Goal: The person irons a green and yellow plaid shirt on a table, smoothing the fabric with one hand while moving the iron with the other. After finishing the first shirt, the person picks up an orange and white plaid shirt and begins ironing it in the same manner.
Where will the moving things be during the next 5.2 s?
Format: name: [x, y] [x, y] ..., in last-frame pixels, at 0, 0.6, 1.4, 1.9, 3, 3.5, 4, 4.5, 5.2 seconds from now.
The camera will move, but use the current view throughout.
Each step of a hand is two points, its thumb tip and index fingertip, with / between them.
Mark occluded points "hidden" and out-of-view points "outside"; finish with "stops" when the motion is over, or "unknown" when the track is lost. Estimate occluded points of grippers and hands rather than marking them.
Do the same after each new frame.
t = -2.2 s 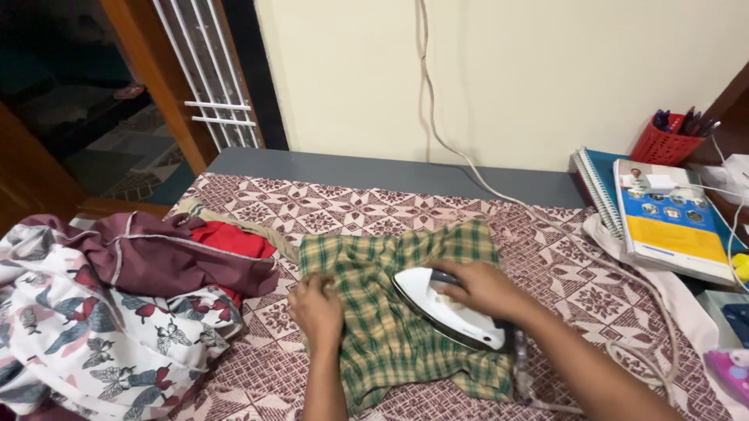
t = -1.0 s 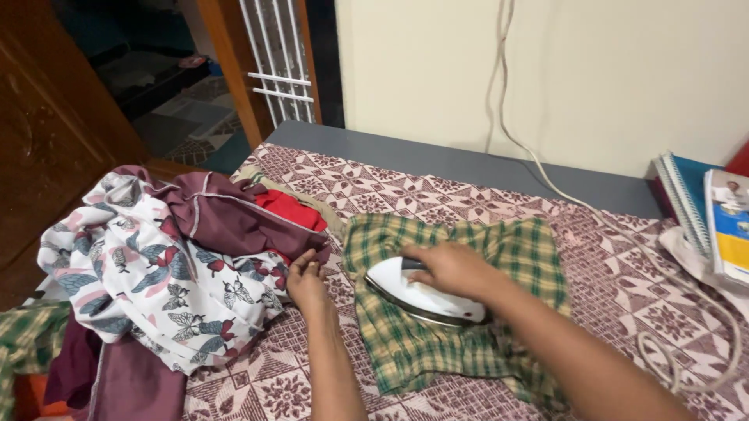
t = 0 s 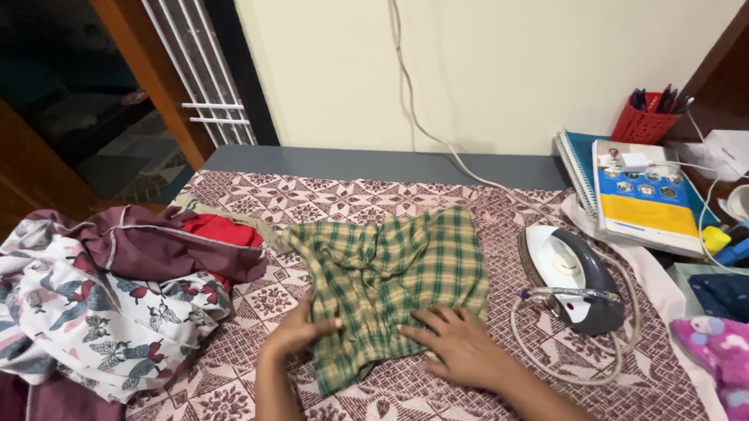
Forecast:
white and grey clothes iron: [569, 278] [569, 278] [558, 275] [566, 274] [512, 282] [436, 310] [364, 261] [383, 338] [474, 253]
green and yellow plaid garment: [392, 290] [235, 228] [395, 263] [405, 266] [420, 267] [399, 261] [397, 262] [397, 262] [403, 285]
left hand: [340, 318]/[311, 283] [130, 183]/[149, 167] [434, 246]/[435, 238] [496, 303]/[489, 295] [393, 289]/[387, 283] [318, 280]/[307, 279] [299, 278]/[299, 278] [293, 276]/[298, 277] [338, 362]/[347, 330]
right hand: [425, 367]/[401, 323] [303, 273]/[298, 239] [557, 263]/[573, 247] [561, 252]/[572, 248] [512, 287]/[517, 242] [429, 295]/[431, 262] [358, 247]/[366, 226] [383, 333]/[386, 310] [459, 233]/[463, 210]

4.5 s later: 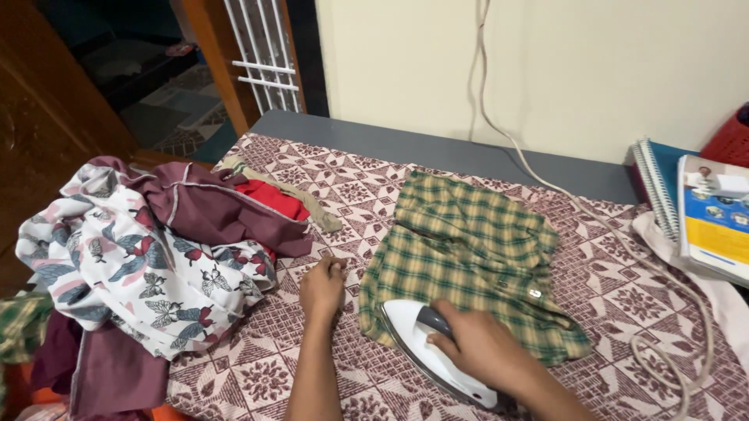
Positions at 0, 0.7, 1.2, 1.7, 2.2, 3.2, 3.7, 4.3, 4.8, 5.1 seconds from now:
white and grey clothes iron: [442, 352] [586, 279] [538, 231] [469, 174] [450, 200] [591, 244] [650, 282] [648, 259] [636, 299] [636, 299]
green and yellow plaid garment: [466, 267] [471, 297] [463, 278] [458, 263] [463, 268] [466, 264] [469, 269] [445, 286] [377, 331] [314, 341]
left hand: [338, 263]/[341, 264] [382, 365]/[392, 331] [396, 231]/[387, 214] [389, 226]/[379, 227] [346, 210]/[350, 205] [410, 230]/[402, 209] [394, 230]/[392, 208] [538, 352]/[553, 315] [342, 308]/[333, 272] [255, 340]/[249, 315]
right hand: [436, 343]/[439, 318] [536, 248]/[542, 222] [503, 219]/[515, 205] [445, 182]/[453, 168] [430, 218]/[429, 202] [571, 248]/[580, 232] [631, 271]/[651, 261] [612, 249]/[628, 217] [460, 268]/[455, 253] [355, 338]/[355, 297]

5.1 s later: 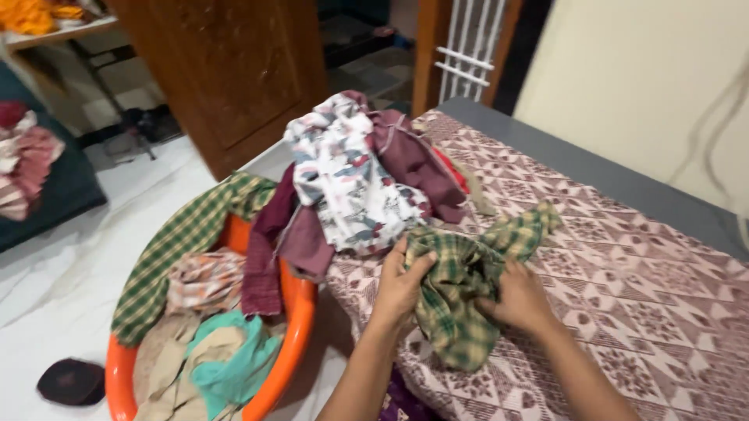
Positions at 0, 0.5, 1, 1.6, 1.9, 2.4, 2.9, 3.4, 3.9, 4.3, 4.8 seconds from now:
green and yellow plaid garment: [466, 281] [342, 344] [175, 341] [268, 352] [266, 361] [266, 347] [266, 347] [266, 347] [266, 347] hidden hidden
orange and white plaid shirt: [206, 283] [206, 283] [206, 283] [206, 283] [206, 283] [206, 283] [205, 268] [173, 201] [571, 344] [557, 331] [568, 330]
left hand: [430, 254]/[428, 236] [329, 321]/[266, 261] [245, 339]/[248, 311] [330, 363]/[324, 336] [257, 320]/[250, 315] [254, 285]/[238, 273] [224, 266]/[227, 261] [247, 176]/[251, 147] [507, 349]/[526, 325] [494, 306]/[475, 262] [521, 299]/[529, 299]
right hand: [482, 304]/[494, 272] [309, 291]/[292, 267] [365, 283]/[365, 273] [445, 267]/[448, 264] [356, 301]/[362, 283] [355, 293]/[366, 273] [356, 288]/[365, 271] [345, 290]/[359, 269] [509, 357]/[510, 333] [672, 358]/[671, 344] [540, 367]/[550, 307]

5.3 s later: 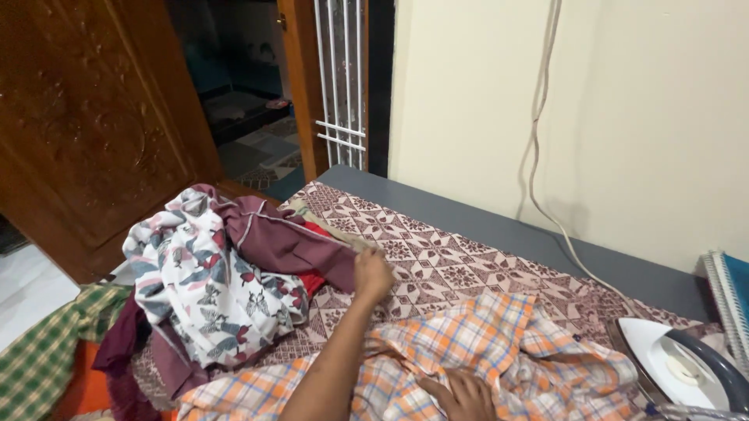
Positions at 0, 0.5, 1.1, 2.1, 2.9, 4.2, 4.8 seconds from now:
orange and white plaid shirt: [451, 365] [464, 353] [468, 350] [419, 390] [423, 371] [435, 251] [437, 271]
small beige cloth: [337, 232] [377, 226] [340, 207] stops
left hand: [387, 267]/[383, 256] [386, 192]/[394, 176] [334, 199]/[337, 189] outside/[416, 341] outside/[402, 368] [514, 349]/[513, 303] [412, 276]/[434, 260]
right hand: [428, 405]/[427, 374] [444, 365]/[447, 355] [440, 352]/[444, 348] [527, 308]/[515, 287] [542, 418]/[578, 404] [543, 324]/[537, 296] [501, 388]/[523, 334]

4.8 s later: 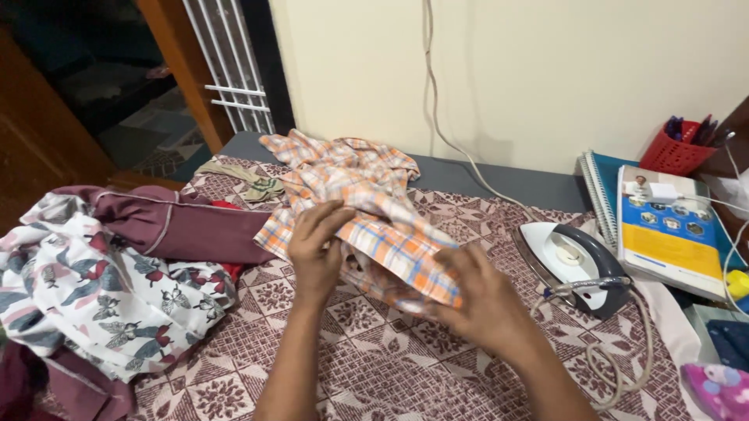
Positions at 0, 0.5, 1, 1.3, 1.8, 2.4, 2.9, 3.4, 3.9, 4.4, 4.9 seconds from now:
white and grey clothes iron: [572, 267] [572, 267] [572, 267] [572, 267] [572, 267] [567, 267] [497, 286] [325, 345] [465, 290] [418, 311] [433, 308]
orange and white plaid shirt: [357, 222] [347, 275] [347, 161] [303, 67] [348, 250] [347, 248] [342, 243] [337, 240] stops
left hand: [331, 233]/[348, 211] [265, 362]/[280, 347] [228, 113]/[229, 97] [195, 54]/[200, 24] [281, 376]/[312, 350] [461, 348]/[458, 308] [291, 303]/[299, 289] [216, 321]/[219, 309] [237, 310]/[244, 301] [288, 302]/[275, 303] [273, 321]/[264, 313]
right hand: [434, 313]/[446, 261] [493, 348]/[473, 342] [486, 62]/[476, 58] [501, 29]/[482, 6] [496, 320]/[474, 302] [562, 240]/[581, 236] [494, 281]/[499, 259] [311, 353]/[323, 318] [453, 281]/[464, 272] [400, 304]/[422, 286] [414, 303]/[428, 282]

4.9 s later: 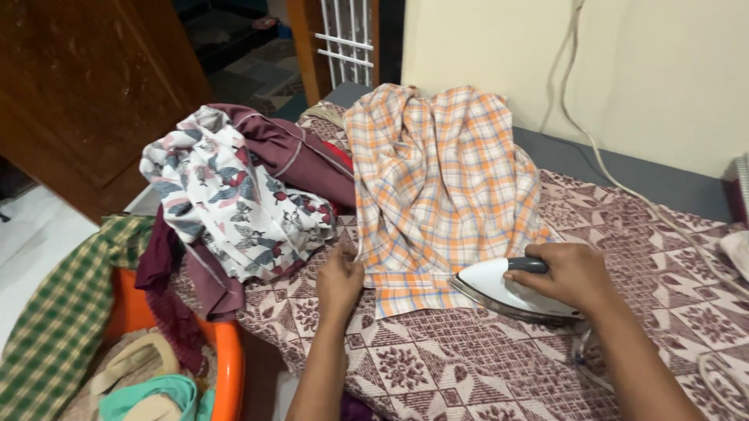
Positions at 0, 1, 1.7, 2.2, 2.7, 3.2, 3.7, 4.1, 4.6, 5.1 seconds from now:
white and grey clothes iron: [518, 290] [594, 271] [405, 316] [494, 293] [494, 293] [494, 293] [494, 296] [590, 265] [431, 288] [527, 281]
left hand: [360, 265]/[353, 255] [349, 264]/[342, 249] [331, 264]/[326, 247] [337, 265]/[334, 249] [341, 265]/[339, 248] [342, 260]/[337, 247] [340, 262]/[337, 247] [341, 261]/[338, 247] [339, 263]/[334, 244] [337, 262]/[331, 248]
right hand: [508, 279]/[524, 262] [583, 260]/[597, 244] [402, 312]/[418, 286] [572, 233]/[573, 230] [562, 246]/[566, 250] [592, 227]/[596, 223] [466, 263]/[490, 255] [568, 233]/[584, 234] [394, 264]/[421, 258] [496, 242]/[516, 244]

